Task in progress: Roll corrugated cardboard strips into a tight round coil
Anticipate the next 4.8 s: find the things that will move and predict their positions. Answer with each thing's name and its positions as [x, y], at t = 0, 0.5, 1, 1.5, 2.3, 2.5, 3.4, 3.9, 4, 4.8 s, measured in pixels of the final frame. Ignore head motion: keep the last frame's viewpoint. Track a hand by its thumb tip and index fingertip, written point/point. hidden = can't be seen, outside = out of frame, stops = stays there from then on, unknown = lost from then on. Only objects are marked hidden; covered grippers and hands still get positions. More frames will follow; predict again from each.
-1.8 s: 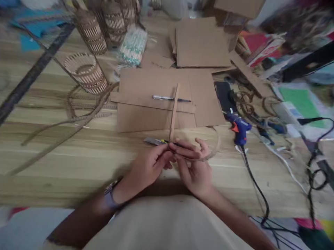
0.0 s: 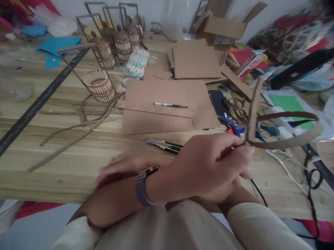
corrugated cardboard strip: [250, 135] [246, 133] [169, 123] [171, 123] [180, 129] [178, 130] [174, 133] stops
curled brown paper liner strip: [308, 135] [293, 131] [183, 98] [183, 122] [192, 134] [193, 136] [199, 137] [195, 136] [195, 136] [199, 140]
black and yellow utility knife: [170, 147] [170, 147] [186, 138] [198, 132] [204, 135] stops
left hand: [252, 150]/[250, 165] [260, 154]/[249, 168] [179, 112]/[182, 117] [172, 128]/[175, 133] [170, 142]/[176, 141] [170, 143]/[174, 141] [172, 144]/[174, 150] [171, 145]/[173, 153] stops

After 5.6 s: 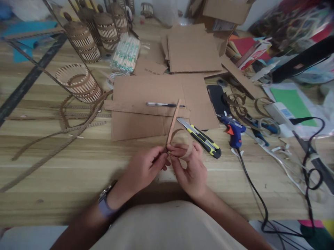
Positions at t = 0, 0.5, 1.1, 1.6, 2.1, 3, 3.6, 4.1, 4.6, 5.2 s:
corrugated cardboard strip: [169, 140] [167, 141] [168, 141] [165, 140] [159, 135] [160, 135] [164, 135] [164, 136] [165, 136] [162, 137]
curled brown paper liner strip: [189, 149] [192, 147] [189, 144] [184, 139] [174, 134] [173, 133] [173, 132] [174, 133] [174, 139] [172, 137]
black and yellow utility knife: [202, 140] [202, 140] [202, 140] [202, 140] [194, 134] [179, 158] [171, 156] [170, 155] [170, 155] [188, 156]
left hand: [167, 154]/[170, 158] [168, 156]/[171, 161] [168, 158]/[169, 163] [164, 154]/[164, 161] [159, 149]/[160, 150] [159, 148]/[163, 150] [161, 151]/[165, 152] [161, 152]/[165, 155] [160, 152]/[164, 157] [160, 149]/[164, 153]
right hand: [173, 154]/[170, 156] [174, 155]/[172, 157] [172, 153]/[169, 153] [172, 151]/[175, 156] [192, 137]/[193, 131] [178, 160]/[169, 146] [172, 160]/[163, 143] [172, 160]/[162, 143] [172, 159]/[162, 146] [183, 159]/[183, 141]

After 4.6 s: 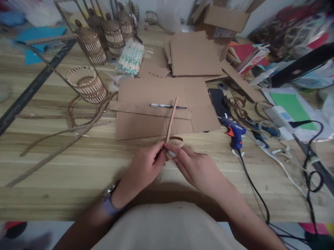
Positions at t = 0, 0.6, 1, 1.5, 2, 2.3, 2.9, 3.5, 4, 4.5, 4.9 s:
corrugated cardboard strip: [168, 135] [165, 136] [168, 137] [170, 139] [168, 142] [170, 144] [171, 141] [169, 141] [173, 141] [175, 143] [174, 138]
curled brown paper liner strip: [177, 138] [175, 136] [179, 140] [185, 138] [188, 142] [191, 142] [188, 139] [190, 143] [181, 138] stops
black and yellow utility knife: [173, 153] [190, 155] [209, 171] [214, 172] stops
left hand: [164, 150]/[168, 155] [164, 148]/[167, 152] [166, 149]/[169, 153] [167, 154]/[170, 157] [168, 155]/[171, 161] [170, 158]/[173, 165] [169, 153]/[170, 161] [171, 153]/[170, 163] [171, 150]/[170, 161] [173, 154]/[172, 165] [172, 152]/[172, 159]
right hand: [175, 158]/[165, 145] [186, 157]/[186, 140] [177, 156]/[175, 148] [172, 151]/[170, 149] [175, 152]/[173, 154] [179, 152]/[177, 156] [173, 154]/[172, 152] [175, 153]/[172, 153] [175, 155]/[172, 155] [179, 151]/[179, 157] [175, 152]/[177, 147]

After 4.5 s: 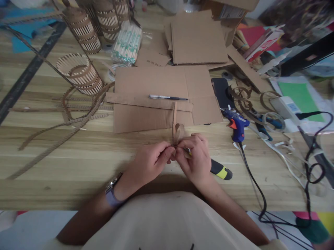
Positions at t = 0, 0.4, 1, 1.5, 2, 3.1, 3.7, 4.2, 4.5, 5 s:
curled brown paper liner strip: [181, 131] [180, 133] [192, 138] [195, 138] [192, 140] [195, 140] [202, 142] [201, 146] [208, 140] [198, 143]
right hand: [178, 145]/[178, 151] [174, 146]/[176, 141] [175, 147]/[173, 151] [179, 146]/[177, 149] [178, 148]/[172, 150] [175, 147]/[171, 147] [182, 146]/[177, 146] [176, 147]/[172, 149] [184, 144]/[180, 145] [173, 147]/[172, 149]

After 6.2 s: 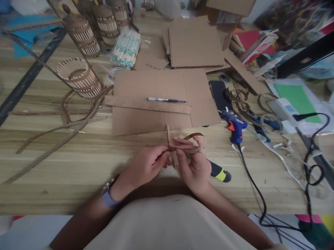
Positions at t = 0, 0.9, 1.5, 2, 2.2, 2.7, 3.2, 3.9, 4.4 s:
curled brown paper liner strip: [199, 146] [201, 143] [200, 144] [202, 145] [202, 146] [208, 149] [204, 146] [195, 141] [198, 143]
left hand: [169, 152]/[170, 162] [170, 154]/[169, 166] [169, 151]/[170, 160] [170, 150]/[172, 157] [169, 150]/[172, 158] [171, 153]/[172, 161] [168, 151]/[171, 159] [169, 149]/[171, 156] [171, 150]/[173, 155]

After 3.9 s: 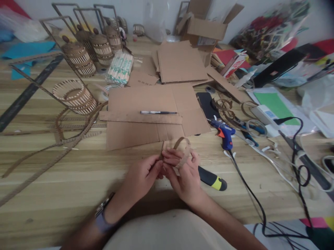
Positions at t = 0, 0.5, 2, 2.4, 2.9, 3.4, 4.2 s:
corrugated cardboard strip: [162, 153] [161, 155] [164, 163] [164, 168] [166, 167] [165, 161] [160, 159]
curled brown paper liner strip: [187, 151] [190, 153] [199, 158] [199, 156] [197, 151] [183, 138] [265, 84]
right hand: [167, 162]/[163, 163] [168, 163]/[165, 164] [170, 164]/[167, 164] [171, 162]/[165, 160] [175, 158]/[172, 159] [184, 143]/[183, 149] [264, 84]/[260, 86]

